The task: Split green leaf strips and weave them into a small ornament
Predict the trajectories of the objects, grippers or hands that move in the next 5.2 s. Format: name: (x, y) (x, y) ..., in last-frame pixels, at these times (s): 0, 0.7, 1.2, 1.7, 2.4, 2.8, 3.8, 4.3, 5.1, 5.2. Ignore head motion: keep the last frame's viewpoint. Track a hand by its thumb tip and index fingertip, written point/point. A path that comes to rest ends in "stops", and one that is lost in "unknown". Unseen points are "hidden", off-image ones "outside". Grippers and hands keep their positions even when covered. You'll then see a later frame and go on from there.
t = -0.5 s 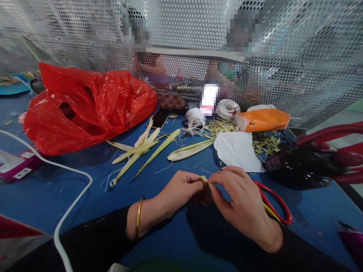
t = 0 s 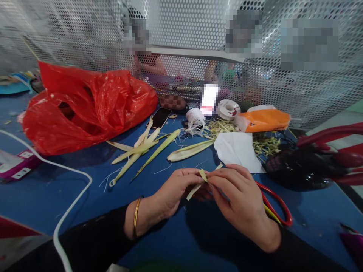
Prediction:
left hand: (206, 182)/(214, 182) (209, 175)/(215, 178) (210, 177)/(211, 176) (211, 182)/(210, 175) (207, 181)/(213, 178) (215, 183)/(211, 174) (204, 174)/(201, 180) (213, 178)/(214, 177) (215, 184)/(214, 184) (215, 184)/(214, 184)
right hand: (213, 182)/(208, 183) (214, 183)/(206, 184) (207, 194)/(198, 189) (207, 198)/(196, 192) (211, 183)/(213, 189) (210, 180)/(211, 185) (214, 184)/(204, 183) (213, 180)/(213, 184) (211, 176)/(213, 182) (211, 176)/(213, 182)

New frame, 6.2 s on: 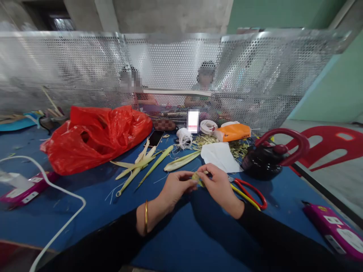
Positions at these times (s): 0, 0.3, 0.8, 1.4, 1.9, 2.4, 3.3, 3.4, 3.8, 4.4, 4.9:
left hand: (202, 182)/(200, 177) (201, 178)/(201, 177) (199, 179)/(199, 178) (193, 171)/(192, 173) (197, 177)/(196, 177) (200, 178)/(198, 177) (202, 180)/(200, 180) (202, 180)/(200, 180) (201, 182)/(202, 182) (200, 182)/(201, 182) (202, 185)/(203, 184)
right hand: (200, 173)/(198, 175) (200, 172)/(199, 175) (199, 173)/(199, 177) (207, 179)/(201, 177) (203, 176)/(202, 179) (201, 177)/(201, 179) (200, 179)/(203, 185) (201, 179)/(203, 185) (200, 179)/(203, 185) (200, 180)/(203, 184) (199, 180)/(201, 178)

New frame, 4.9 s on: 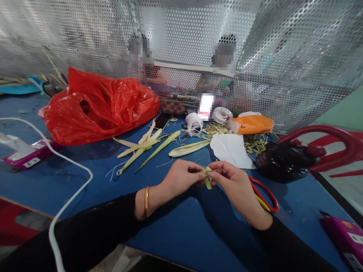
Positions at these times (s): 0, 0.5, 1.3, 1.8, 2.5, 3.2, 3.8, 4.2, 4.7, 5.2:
small woven green leaf ornament: (207, 175) (206, 170) (207, 180) (212, 187) (208, 179) (204, 170) (204, 170) (203, 173) (203, 173) (203, 170)
left hand: (209, 176)/(210, 176) (207, 172)/(208, 173) (206, 181)/(209, 183) (217, 193)/(213, 194) (216, 179)/(208, 187) (209, 175)/(204, 180) (210, 173)/(206, 179) (210, 172)/(207, 178) (211, 172)/(207, 174) (209, 166)/(207, 171)
right hand: (207, 171)/(209, 170) (207, 172)/(212, 171) (208, 172)/(208, 174) (211, 171)/(213, 178) (211, 167)/(211, 175) (205, 184)/(197, 183) (206, 183)/(199, 180) (202, 187)/(199, 189) (198, 192)/(197, 196) (209, 174)/(210, 179)

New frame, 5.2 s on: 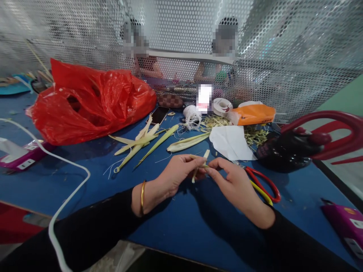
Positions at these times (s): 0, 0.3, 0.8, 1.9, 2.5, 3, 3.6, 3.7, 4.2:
small woven green leaf ornament: (202, 164) (201, 162) (202, 162) (210, 185) (205, 174) (206, 172) (208, 165) (206, 161) (203, 160)
left hand: (208, 160)/(206, 165) (207, 165)/(205, 164) (205, 165)/(203, 163) (219, 178)/(210, 190) (213, 168)/(207, 179) (213, 172)/(211, 178) (213, 166)/(213, 166) (212, 165)/(211, 160) (209, 164)/(206, 157)
right hand: (208, 168)/(210, 173) (208, 167)/(210, 177) (212, 167)/(213, 174) (209, 168)/(212, 175) (213, 160)/(213, 166) (212, 164)/(216, 173) (220, 160)/(219, 163) (214, 166)/(215, 172) (204, 172)/(209, 184)

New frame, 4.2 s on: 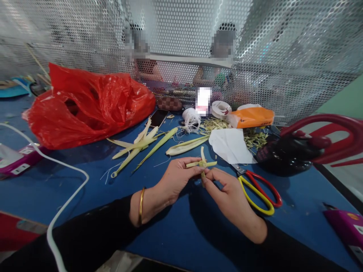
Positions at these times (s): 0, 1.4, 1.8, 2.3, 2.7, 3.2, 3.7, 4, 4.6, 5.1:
small woven green leaf ornament: (203, 164) (202, 168) (203, 167) (203, 166) (203, 166) (201, 166) (200, 165) (205, 170) (208, 179) (205, 163)
left hand: (209, 168)/(205, 161) (205, 166)/(205, 165) (207, 170)/(206, 165) (206, 170)/(204, 166) (206, 168)/(204, 166) (209, 169)/(205, 167) (204, 167)/(202, 165) (207, 165)/(206, 171) (214, 177)/(210, 179) (210, 167)/(206, 158)
right hand: (204, 177)/(209, 189) (209, 171)/(207, 174) (212, 171)/(207, 174) (212, 171)/(206, 171) (213, 171)/(205, 171) (210, 172)/(206, 174) (210, 172)/(207, 177) (210, 165)/(208, 169) (215, 166)/(213, 169) (201, 178)/(200, 184)

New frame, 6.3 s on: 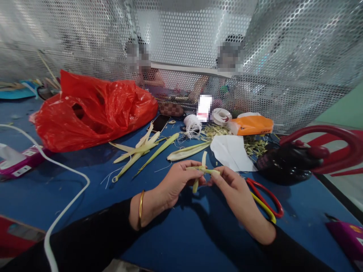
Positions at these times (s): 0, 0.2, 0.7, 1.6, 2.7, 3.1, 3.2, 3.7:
small woven green leaf ornament: (203, 169) (204, 174) (204, 175) (207, 191) (203, 174) (204, 169) (204, 168) (206, 172)
left hand: (207, 173)/(205, 169) (209, 176)/(204, 175) (205, 179)/(206, 174) (217, 192)/(212, 199) (209, 177)/(207, 174) (208, 171)/(205, 165) (209, 172)/(205, 164) (209, 178)/(205, 168)
right hand: (209, 176)/(210, 184) (208, 178)/(210, 190) (212, 180)/(213, 192) (208, 179)/(206, 181) (210, 179)/(214, 192) (219, 176)/(216, 175) (214, 180)/(212, 182) (202, 187)/(203, 200)

